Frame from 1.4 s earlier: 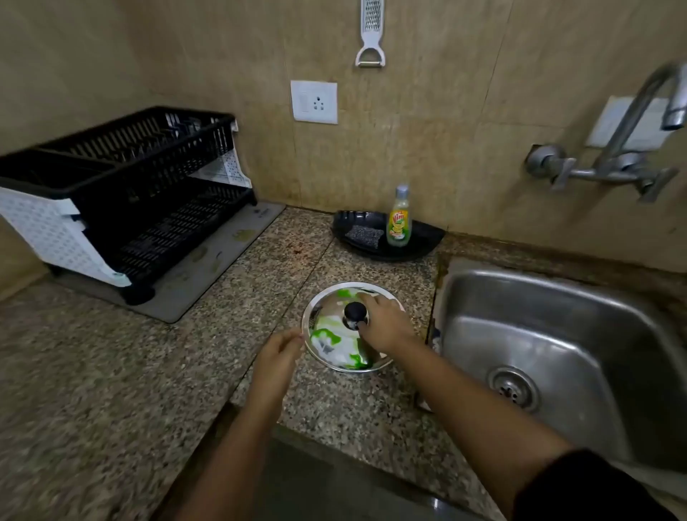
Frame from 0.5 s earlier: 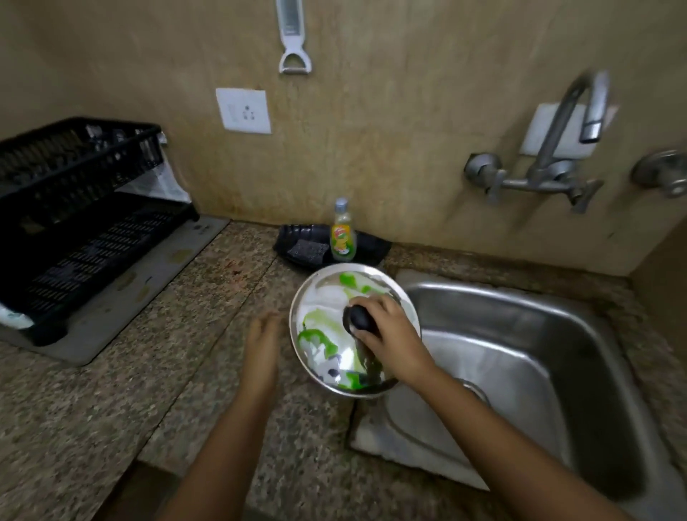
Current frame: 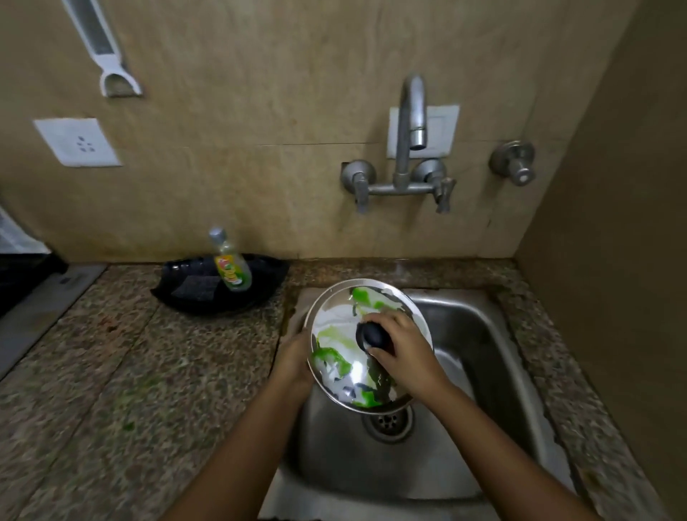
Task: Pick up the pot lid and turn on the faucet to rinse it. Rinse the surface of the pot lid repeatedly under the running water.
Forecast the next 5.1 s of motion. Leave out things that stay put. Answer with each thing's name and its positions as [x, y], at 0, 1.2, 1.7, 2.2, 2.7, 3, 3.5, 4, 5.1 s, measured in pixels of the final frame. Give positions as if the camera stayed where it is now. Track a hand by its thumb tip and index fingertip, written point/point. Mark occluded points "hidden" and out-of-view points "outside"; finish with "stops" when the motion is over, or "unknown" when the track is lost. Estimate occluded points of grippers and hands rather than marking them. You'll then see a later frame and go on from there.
steel pot lid with black knob: [368, 346] [392, 307] [389, 317] [402, 325] [401, 304] [382, 296] [384, 282] [400, 320] [368, 289]
left hand: [323, 328]/[331, 326] [342, 280]/[357, 285] [335, 285]/[351, 291] [349, 295]/[364, 298] [340, 280]/[355, 286] [330, 280]/[343, 284] [336, 286]/[351, 290] [358, 267]/[367, 280] [317, 265]/[330, 275]
right hand: [369, 348]/[363, 318] [449, 178]/[437, 198] [407, 263]/[418, 254] [362, 295]/[380, 263] [360, 327]/[348, 304] [408, 327]/[390, 298] [446, 260]/[438, 260] [392, 256]/[392, 262] [407, 322]/[401, 288]

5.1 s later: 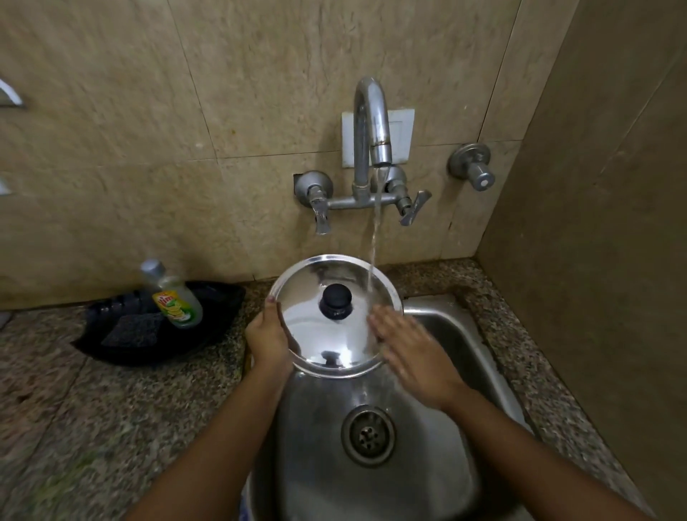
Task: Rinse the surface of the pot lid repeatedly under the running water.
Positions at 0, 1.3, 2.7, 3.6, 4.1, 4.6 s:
steel pot lid with black knob: [335, 316] [333, 331] [360, 326] [386, 329] [387, 337] [382, 335]
left hand: [274, 296]/[290, 305] [272, 308]/[288, 320] [298, 303]/[322, 319] [316, 305]/[340, 313] [319, 309]/[342, 322] [315, 305]/[338, 320]
right hand: [381, 349]/[370, 312] [403, 335]/[386, 311] [324, 374]/[319, 328] [324, 323]/[323, 285] [335, 321]/[339, 284] [350, 305]/[359, 267]

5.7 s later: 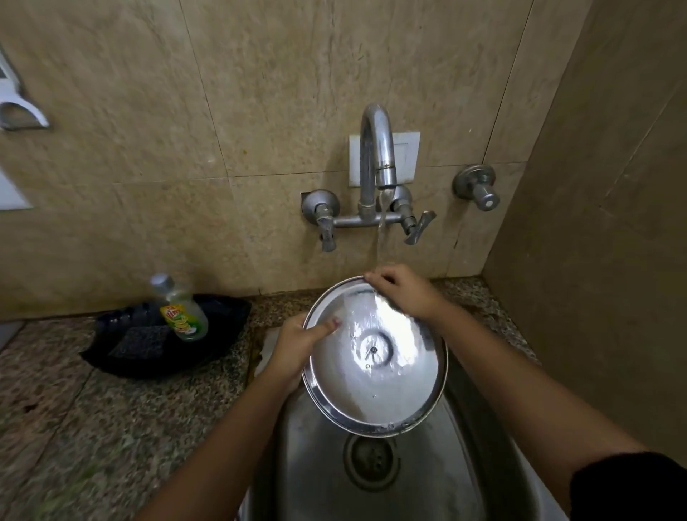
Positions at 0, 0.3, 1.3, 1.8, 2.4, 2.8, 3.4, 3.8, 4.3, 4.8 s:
steel pot lid with black knob: [375, 356] [368, 359] [368, 347] [360, 353] [371, 356] [376, 356] [376, 348] [366, 344] [366, 342] [360, 322]
left hand: [340, 320]/[339, 316] [340, 318]/[341, 315] [336, 304]/[337, 302] [330, 306]/[333, 302] [361, 310]/[358, 309] [356, 308]/[358, 307] [348, 298]/[349, 301] [333, 294]/[338, 297] [306, 292]/[325, 307] [292, 288]/[317, 306]
right hand: [365, 275]/[362, 289] [342, 288]/[348, 291] [362, 267]/[374, 286] [368, 275]/[374, 285] [348, 290]/[349, 295] [331, 297]/[340, 297] [361, 272]/[376, 281] [360, 266]/[378, 279] [396, 270]/[398, 295] [338, 362]/[329, 321]

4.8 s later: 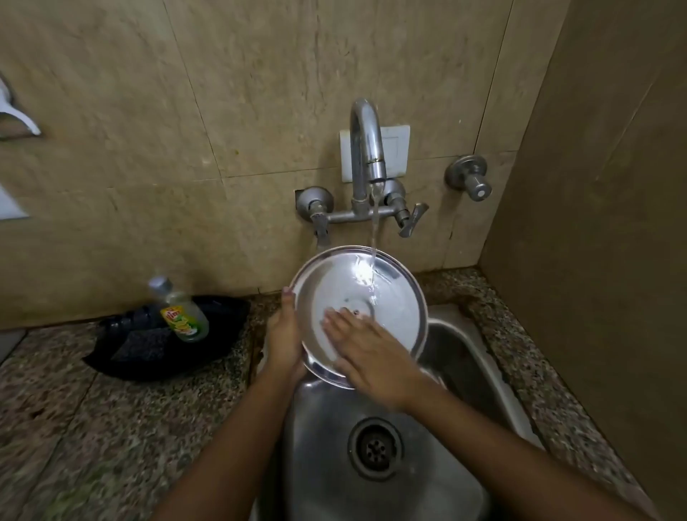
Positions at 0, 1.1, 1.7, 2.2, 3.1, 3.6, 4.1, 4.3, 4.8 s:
steel pot lid with black knob: [357, 317] [372, 338] [371, 348] [381, 356] [363, 350] [367, 334] [334, 310] [354, 304] [376, 320]
left hand: [289, 286]/[314, 303] [309, 303]/[332, 322] [317, 323]/[330, 331] [340, 307]/[347, 318] [340, 298]/[338, 316] [322, 293]/[331, 304] [276, 300]/[293, 307] [299, 292]/[314, 302] [319, 291]/[332, 305]
right hand: [337, 357]/[327, 317] [332, 400]/[324, 347] [404, 303]/[397, 309] [352, 289]/[359, 288] [346, 291]/[361, 300] [368, 264]/[384, 285] [378, 305]/[380, 279] [387, 306]/[389, 282] [391, 327]/[400, 296]

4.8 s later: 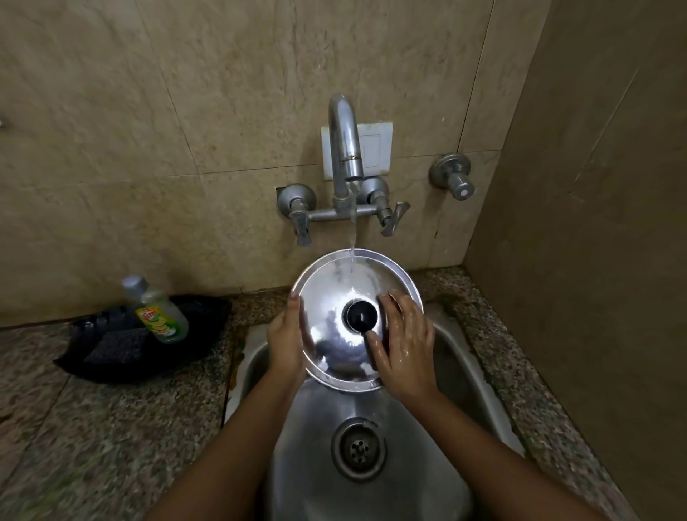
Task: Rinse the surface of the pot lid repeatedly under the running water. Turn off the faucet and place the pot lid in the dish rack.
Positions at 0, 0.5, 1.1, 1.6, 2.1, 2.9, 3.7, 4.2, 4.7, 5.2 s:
steel pot lid with black knob: [356, 320] [320, 338] [356, 316] [369, 358] [336, 322] [350, 318] [344, 332] [322, 325] [345, 343] [201, 294]
left hand: [299, 290]/[313, 304] [258, 315]/[276, 322] [304, 306]/[323, 323] [329, 307]/[340, 325] [275, 298]/[294, 315] [279, 301]/[314, 304] [290, 287]/[297, 303] [248, 308]/[267, 309] [275, 365]/[287, 354] [77, 336]/[96, 319]
right hand: [372, 327]/[382, 295] [374, 319]/[373, 292] [383, 302]/[380, 297] [362, 277]/[362, 282] [398, 288]/[390, 293] [371, 293]/[376, 289] [385, 226]/[400, 211] [386, 274]/[374, 282] [400, 317]/[387, 310] [275, 286]/[264, 282]

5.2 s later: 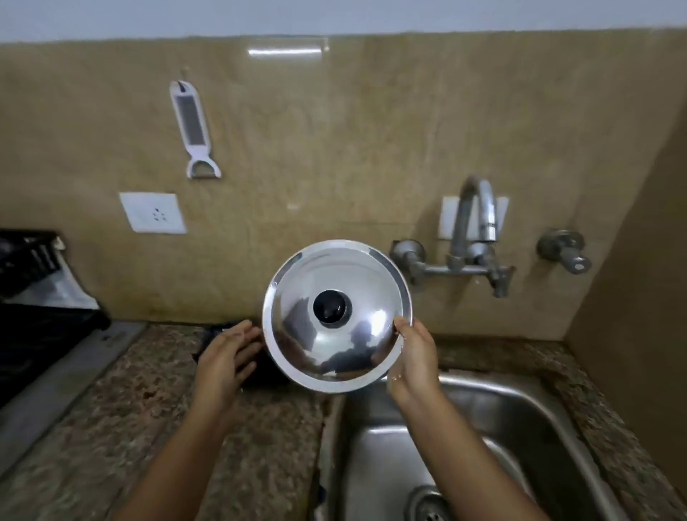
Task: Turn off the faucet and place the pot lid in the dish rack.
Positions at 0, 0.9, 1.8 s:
steel pot lid with black knob: [337, 316] outside outside
left hand: [241, 332]/[251, 322] outside outside
right hand: [396, 321]/[390, 315] [17, 187]/[0, 186] [7, 218]/outside

